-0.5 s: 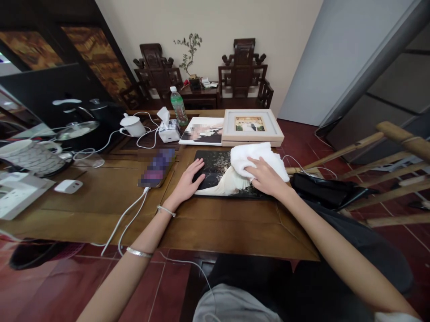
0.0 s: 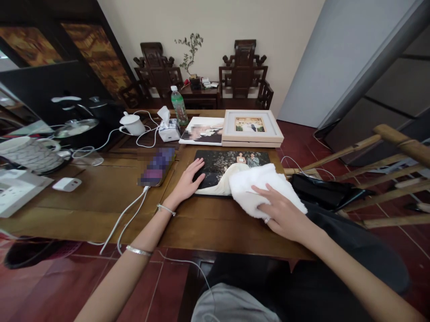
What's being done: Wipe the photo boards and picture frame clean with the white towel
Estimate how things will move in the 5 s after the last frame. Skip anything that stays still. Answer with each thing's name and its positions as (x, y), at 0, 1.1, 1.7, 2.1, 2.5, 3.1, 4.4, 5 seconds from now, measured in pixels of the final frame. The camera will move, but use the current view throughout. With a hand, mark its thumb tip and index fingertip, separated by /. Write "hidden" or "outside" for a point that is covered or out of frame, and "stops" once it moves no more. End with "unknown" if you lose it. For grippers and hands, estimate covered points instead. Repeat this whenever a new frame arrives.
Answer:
white folded towel: (263, 190) (267, 169) (266, 187) (269, 164) (263, 184) (265, 172) (262, 173) (266, 187)
right hand: (270, 214)/(254, 211) (270, 186)/(256, 183) (273, 212)/(259, 211) (271, 178)/(258, 174) (267, 207)/(253, 205) (268, 192)/(255, 189) (266, 190)/(252, 186) (269, 208)/(253, 204)

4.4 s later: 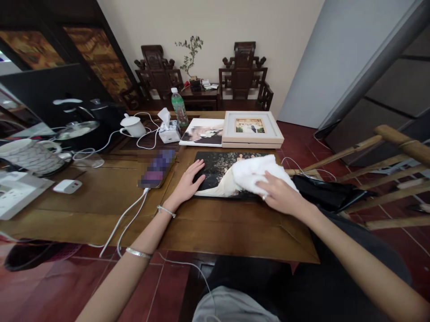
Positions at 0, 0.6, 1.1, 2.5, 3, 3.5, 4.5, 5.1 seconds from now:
white folded towel: (262, 174) (266, 189) (251, 158) (242, 187) (232, 150) (236, 189) (229, 190) (213, 151)
left hand: (205, 175)/(207, 164) (205, 175)/(208, 164) (205, 174)/(207, 163) (203, 172)/(206, 162) (203, 172)/(207, 161) (203, 172)/(207, 161) (199, 166)/(203, 158) (205, 173)/(207, 163)
right hand: (267, 192)/(252, 188) (269, 210)/(254, 206) (251, 171)/(239, 169) (240, 208)/(224, 202) (224, 160)/(218, 159) (228, 210)/(216, 205) (227, 211)/(213, 215) (205, 157)/(197, 155)

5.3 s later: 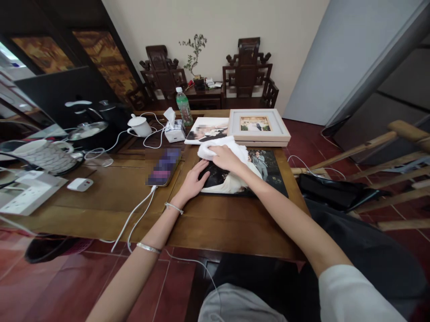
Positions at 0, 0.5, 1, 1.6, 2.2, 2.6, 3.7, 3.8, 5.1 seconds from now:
white folded towel: (223, 149) (274, 170) (265, 163) (272, 185) (263, 148) (266, 190) (252, 200) (249, 191) (235, 160)
left hand: (210, 172)/(212, 162) (210, 171)/(212, 162) (211, 172)/(212, 162) (211, 172)/(212, 163) (210, 172)/(213, 163) (210, 172)/(213, 163) (210, 172)/(213, 162) (210, 172)/(213, 162) (203, 166)/(208, 157)
right hand: (217, 157)/(207, 156) (275, 188)/(260, 183) (270, 179)/(255, 178) (279, 208)/(260, 204) (266, 159)/(254, 160) (269, 214)/(250, 211) (252, 226)/(233, 224) (250, 215)/(231, 211) (226, 175)/(214, 170)

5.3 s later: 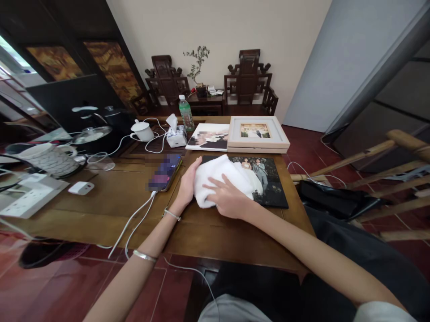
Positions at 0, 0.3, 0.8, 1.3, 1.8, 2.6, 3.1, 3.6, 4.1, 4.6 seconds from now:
white folded towel: (222, 180) (246, 191) (219, 157) (273, 159) (285, 205) (282, 197) (268, 165) (273, 178) (265, 179) (258, 166)
left hand: (196, 169)/(203, 159) (210, 176)/(213, 167) stops
right hand: (218, 201)/(206, 201) (249, 212)/(233, 211) (212, 164)/(203, 161) (276, 171)/(266, 171) (293, 236)/(277, 236) (286, 222)/(268, 217) (270, 178)/(258, 177) (275, 195)/(260, 192) (266, 195)/(252, 192) (255, 180)/(243, 179)

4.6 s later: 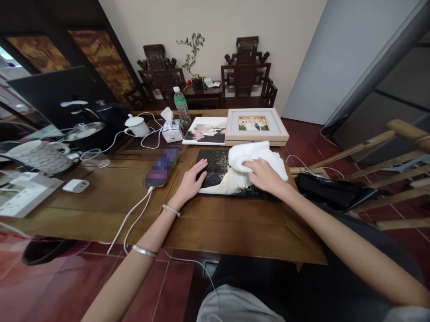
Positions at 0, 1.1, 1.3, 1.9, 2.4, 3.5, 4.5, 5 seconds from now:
white folded towel: (257, 159) (245, 166) (244, 196) (235, 149) (248, 192) (265, 175) (256, 175) (216, 150)
right hand: (254, 173)/(241, 172) (242, 182)/(227, 179) (243, 218)/(225, 213) (230, 159)/(220, 158) (252, 216)/(235, 213) (269, 195)/(254, 195) (255, 193)/(240, 191) (210, 156)/(204, 158)

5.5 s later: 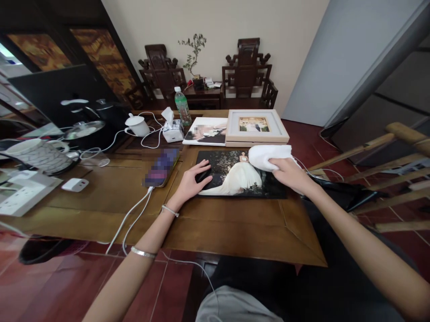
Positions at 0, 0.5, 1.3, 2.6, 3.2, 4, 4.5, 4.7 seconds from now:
white folded towel: (273, 158) (275, 180) (275, 185) (266, 165) (268, 167) (251, 150) (261, 181) (261, 202)
right hand: (278, 171)/(268, 172) (279, 198)/(262, 197) (280, 208)/(264, 206) (278, 184)/(270, 189) (274, 182)/(263, 184) (256, 157)/(247, 160) (261, 200)/(245, 198) (261, 227)/(243, 222)

